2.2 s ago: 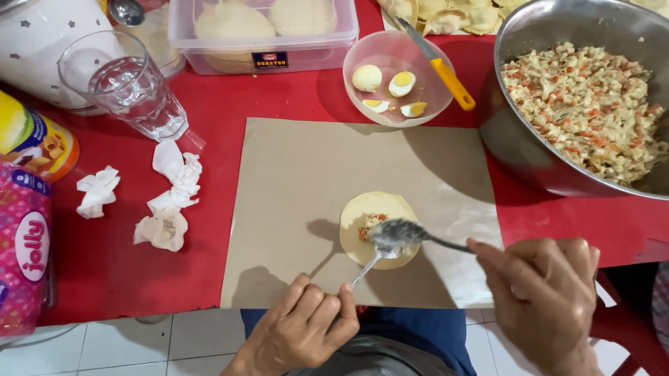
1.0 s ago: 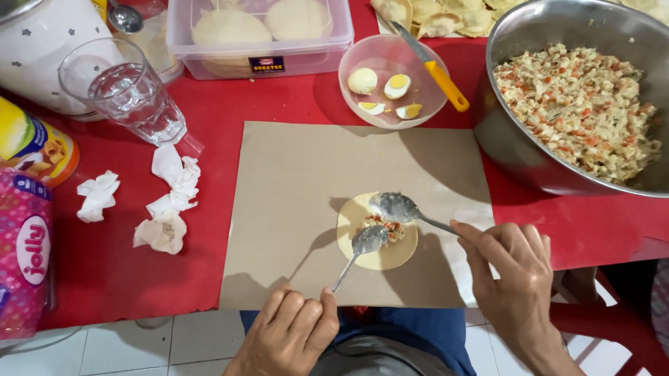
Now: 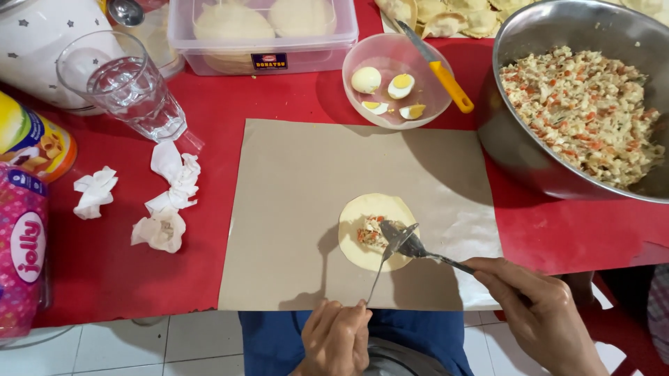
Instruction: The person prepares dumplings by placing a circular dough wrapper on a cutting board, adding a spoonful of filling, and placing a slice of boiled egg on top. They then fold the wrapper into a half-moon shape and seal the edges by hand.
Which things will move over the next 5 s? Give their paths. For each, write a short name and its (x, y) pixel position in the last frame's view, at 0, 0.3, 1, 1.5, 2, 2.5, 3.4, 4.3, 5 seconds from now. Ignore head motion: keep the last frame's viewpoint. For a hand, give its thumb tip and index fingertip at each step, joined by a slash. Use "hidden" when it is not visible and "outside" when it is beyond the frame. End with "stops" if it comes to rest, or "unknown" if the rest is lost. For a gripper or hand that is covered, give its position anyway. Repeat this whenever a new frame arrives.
small metal spoon: (386, 255) (374, 247) (375, 258) (343, 225) (540, 125) (545, 128) stops
large metal spoon: (426, 254) (432, 258) (423, 223) (446, 208) (617, 138) (608, 135) stops
left hand: (366, 312)/(365, 312) (360, 301)/(359, 294) (342, 298)/(344, 302) (310, 285)/(312, 275) (533, 131)/(528, 137) (508, 82)/(493, 79) (381, 110)/(375, 110) (379, 115)/(385, 103) (400, 85)/(391, 87)
right hand: (486, 283)/(471, 264) (490, 285)/(475, 269) (474, 240)/(469, 231) (501, 231)/(491, 220) outside/(665, 154) (667, 149)/outside (449, 103)/(444, 80) (433, 93)/(444, 59) (446, 109)/(464, 66)

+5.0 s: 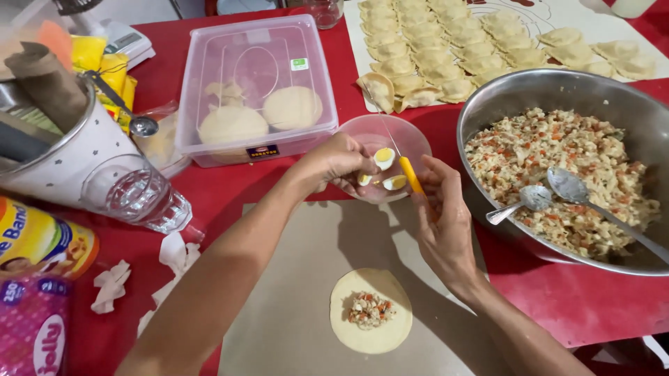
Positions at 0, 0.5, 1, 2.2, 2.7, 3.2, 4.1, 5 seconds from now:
yellow-handled knife: (402, 159) (413, 223) (417, 298) (397, 346) (397, 347) (396, 347) (392, 345) (386, 345)
boiled egg wedge: (365, 179) (350, 239) (359, 303) (358, 309) (356, 309) (354, 306) (353, 304) (344, 317)
left hand: (378, 169)/(373, 167) (357, 227)/(361, 233) (358, 310)/(369, 288) (352, 311)/(357, 281) (351, 310)/(356, 282) (350, 309)/(357, 283) (350, 310)/(358, 285) (348, 322)/(352, 291)
right hand: (417, 195)/(426, 158) (437, 259)/(429, 229) (451, 330)/(431, 300) (414, 369)/(406, 344) (416, 369)/(406, 345) (414, 369)/(404, 344) (411, 366)/(401, 343) (414, 360)/(393, 351)

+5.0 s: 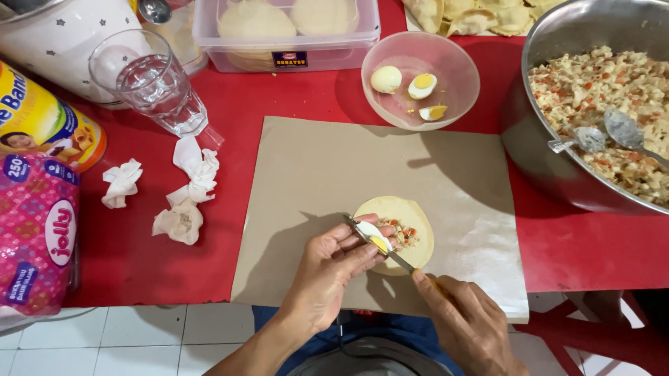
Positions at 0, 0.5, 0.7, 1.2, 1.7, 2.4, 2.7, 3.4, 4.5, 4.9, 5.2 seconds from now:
yellow-handled knife: (412, 270) (418, 271) (418, 270) (429, 247) (443, 126) (417, 97) stops
boiled egg wedge: (369, 240) (368, 250) (367, 250) (370, 240) (361, 238) (349, 227) (359, 222) (379, 225) (393, 230) stops
boiled egg slice: (373, 234) (376, 241) (373, 242) (383, 221) (412, 97) (381, 71) stops
left hand: (377, 243)/(379, 218) (379, 254)/(381, 234) (376, 253)/(378, 230) (377, 241)/(382, 226) (362, 240)/(370, 220) (351, 229)/(359, 213) (363, 224)/(368, 207) (385, 231)/(395, 218) (395, 236)/(401, 227) (397, 238)/(402, 224) (395, 234)/(393, 229)
right hand: (436, 288)/(420, 276) (446, 285)/(424, 276) (448, 281)/(423, 274) (462, 263)/(436, 251) (469, 148)/(450, 130) (439, 127)/(413, 96) (414, 175)/(411, 167) (400, 229)/(394, 225) (415, 242)/(409, 233) (406, 248)/(405, 231) (404, 238)/(402, 229)

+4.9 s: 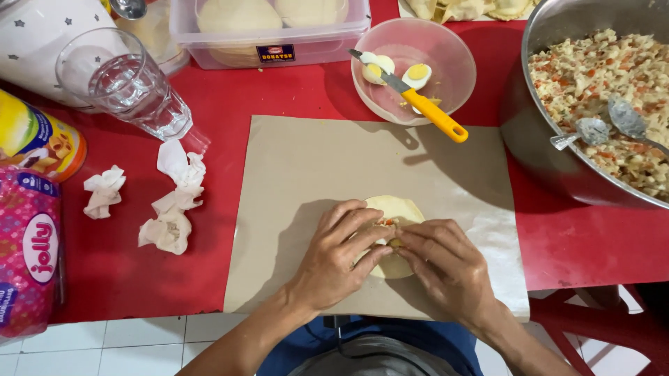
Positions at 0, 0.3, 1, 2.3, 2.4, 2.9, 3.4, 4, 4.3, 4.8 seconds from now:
left hand: (390, 243)/(394, 228) (389, 238)/(386, 233) (385, 241)/(387, 237) (387, 224)/(392, 221) (387, 224)/(394, 221) (391, 214)/(388, 219) (389, 252)/(407, 195) (396, 217)/(408, 196) (398, 219)/(406, 207) (397, 208)/(403, 202)
right hand: (400, 252)/(398, 235) (398, 241)/(395, 233) (400, 246)/(397, 239) (405, 223)/(402, 215) (404, 225)/(400, 214) (398, 279)/(392, 272) (396, 278)/(391, 271) (423, 232)/(423, 223) (432, 243)/(426, 211) (435, 255)/(414, 256)

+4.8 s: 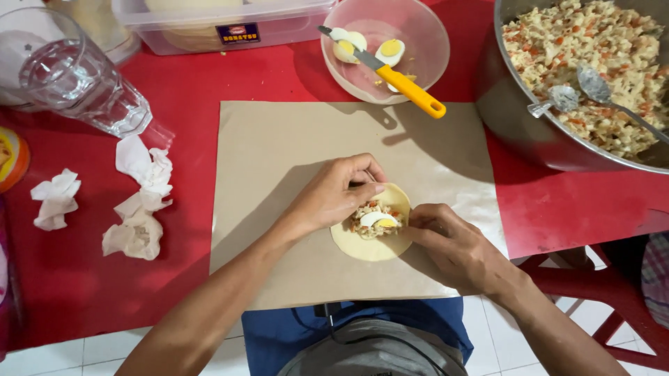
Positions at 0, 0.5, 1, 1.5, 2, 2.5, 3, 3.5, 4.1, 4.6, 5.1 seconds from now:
boiled egg wedge: (378, 219) (378, 219) (378, 219) (378, 219) (378, 219) (383, 223) (370, 221) (362, 226) hidden hidden hidden
left hand: (378, 191)/(384, 184) (375, 191)/(386, 180) (385, 204)/(395, 193) (377, 244)/(386, 218) (377, 281)/(374, 235) (374, 253)/(371, 244) (366, 206)/(368, 187) (365, 203)/(375, 177) (365, 229)/(371, 182) (362, 227)/(365, 174) (373, 233)/(364, 174)
right hand: (420, 235)/(400, 238) (422, 238)/(403, 244) (425, 241)/(408, 243) (413, 252)/(403, 252) (404, 243)/(398, 243) (395, 248)/(392, 240) (384, 253)/(380, 241) (387, 256)/(371, 241) (382, 246)/(375, 240) (380, 229)/(379, 225) (378, 232)/(384, 221)

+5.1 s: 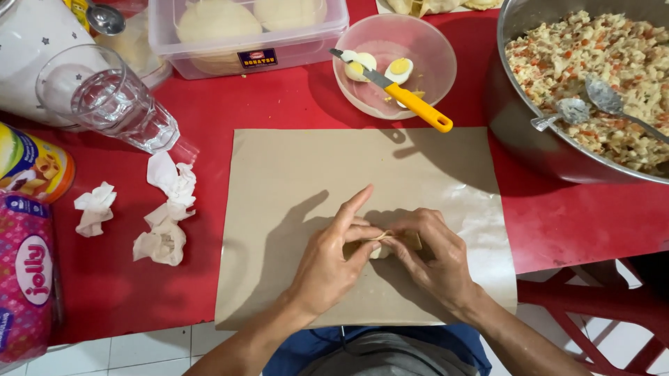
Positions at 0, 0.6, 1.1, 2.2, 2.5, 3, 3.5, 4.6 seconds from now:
round dough wrapper: (380, 243) (377, 241) (372, 237) (360, 199) (356, 208) (363, 215) (360, 211) (334, 208)
left hand: (380, 243)/(372, 185) (379, 247)/(376, 229) (383, 237)/(379, 208) (349, 205)/(335, 161) (361, 219)/(361, 187) (368, 216)/(370, 197) (378, 221)/(364, 198) (357, 219)/(349, 192)
right hand: (385, 242)/(391, 232) (386, 238)/(382, 225) (390, 222)/(383, 221) (374, 183)/(371, 181) (377, 189)/(373, 188) (373, 209)/(362, 192) (361, 214)/(354, 197) (380, 255)/(285, 302)

